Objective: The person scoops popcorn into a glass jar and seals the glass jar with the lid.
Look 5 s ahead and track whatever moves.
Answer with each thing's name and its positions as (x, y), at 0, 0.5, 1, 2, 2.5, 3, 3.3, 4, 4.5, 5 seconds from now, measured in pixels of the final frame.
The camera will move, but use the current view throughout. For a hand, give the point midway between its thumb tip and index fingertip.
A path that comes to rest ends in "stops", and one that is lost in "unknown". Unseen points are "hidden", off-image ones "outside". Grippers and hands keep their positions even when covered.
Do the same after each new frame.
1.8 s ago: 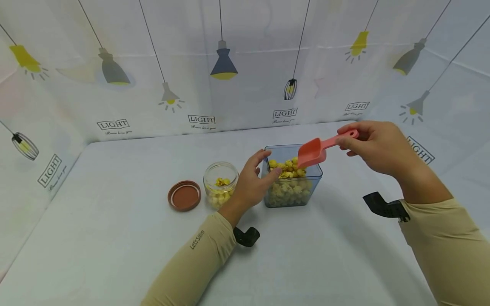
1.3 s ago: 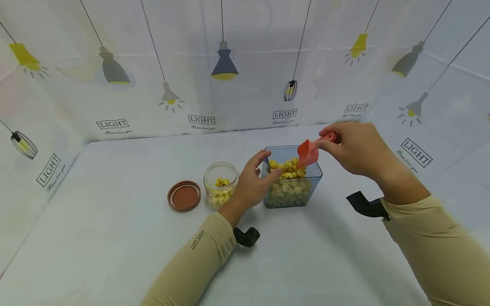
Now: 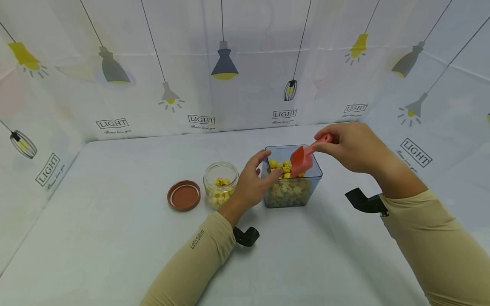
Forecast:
pink plastic scoop: (305, 156) (307, 155) (304, 159) (295, 164) (296, 163) (295, 163) (297, 162) (294, 161) (296, 162) (292, 160)
right hand: (318, 145) (317, 145) (311, 149) (304, 157) (309, 154) (306, 157) (311, 155) (310, 153) stops

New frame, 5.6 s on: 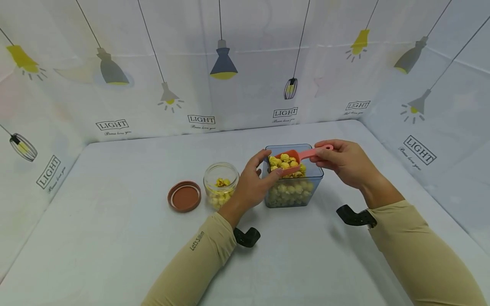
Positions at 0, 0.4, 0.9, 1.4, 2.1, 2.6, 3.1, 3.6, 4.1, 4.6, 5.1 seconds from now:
pink plastic scoop: (296, 158) (298, 158) (304, 156) (309, 148) (290, 150) (270, 149) (252, 153) (245, 156) (242, 158) (242, 158) (246, 156)
left hand: (282, 159) (281, 159) (281, 159) (282, 158) (254, 151) (223, 163) (225, 175) stops
right hand: (319, 149) (321, 150) (329, 148) (337, 143) (318, 140) (297, 138) (278, 140) (268, 142) (261, 144) (261, 144) (268, 141)

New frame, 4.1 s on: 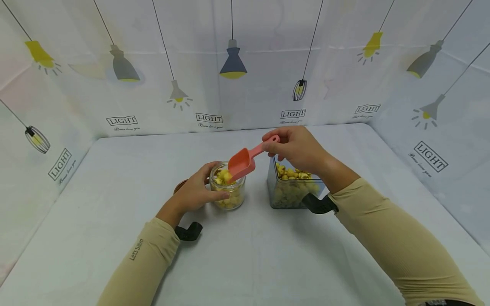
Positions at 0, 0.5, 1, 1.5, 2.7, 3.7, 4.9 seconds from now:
pink plastic scoop: (249, 158) (249, 158) (253, 156) (287, 145) (329, 146) (317, 155) (313, 160)
left hand: (233, 177) (234, 178) (233, 178) (233, 166) (289, 155) stops
right hand: (268, 145) (269, 145) (276, 142) (317, 134) (357, 135) (322, 144) (322, 150)

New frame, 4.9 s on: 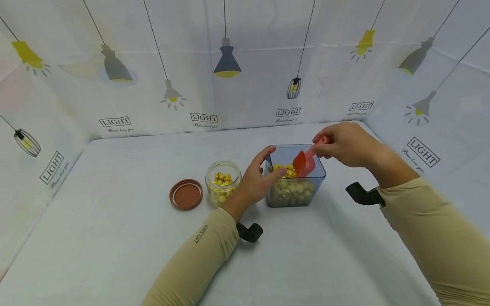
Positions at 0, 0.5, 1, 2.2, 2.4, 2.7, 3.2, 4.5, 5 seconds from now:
pink plastic scoop: (308, 158) (307, 159) (305, 161) (296, 163) (296, 164) (297, 163) (299, 162) (297, 158) (297, 155)
right hand: (317, 148) (317, 150) (318, 151) (309, 156) (310, 156) (312, 154) (318, 153) (321, 151) (323, 150)

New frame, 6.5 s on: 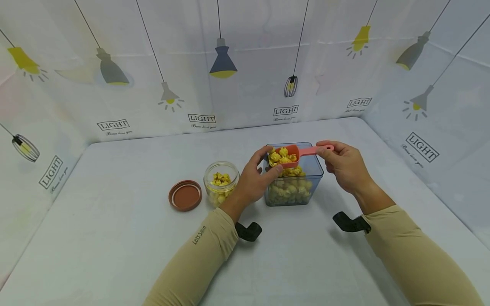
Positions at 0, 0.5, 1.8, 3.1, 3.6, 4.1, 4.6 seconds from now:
pink plastic scoop: (296, 155) (298, 154) (308, 143) (273, 143) (251, 152) (244, 157) (241, 157)
left hand: (282, 156) (278, 154) (280, 155) (219, 159) (220, 170) (223, 172) (223, 173)
right hand: (320, 148) (323, 149) (337, 139) (305, 135) (278, 140) (264, 145) (260, 143)

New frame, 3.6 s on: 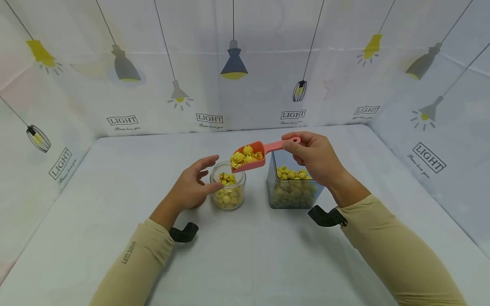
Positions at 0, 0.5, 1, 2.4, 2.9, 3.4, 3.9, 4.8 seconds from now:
pink plastic scoop: (260, 153) (252, 158) (250, 158) (299, 152) (308, 157) (304, 170) (301, 169) (300, 168)
right hand: (287, 142) (273, 147) (270, 145) (329, 144) (337, 151) (329, 163) (324, 165) (331, 153)

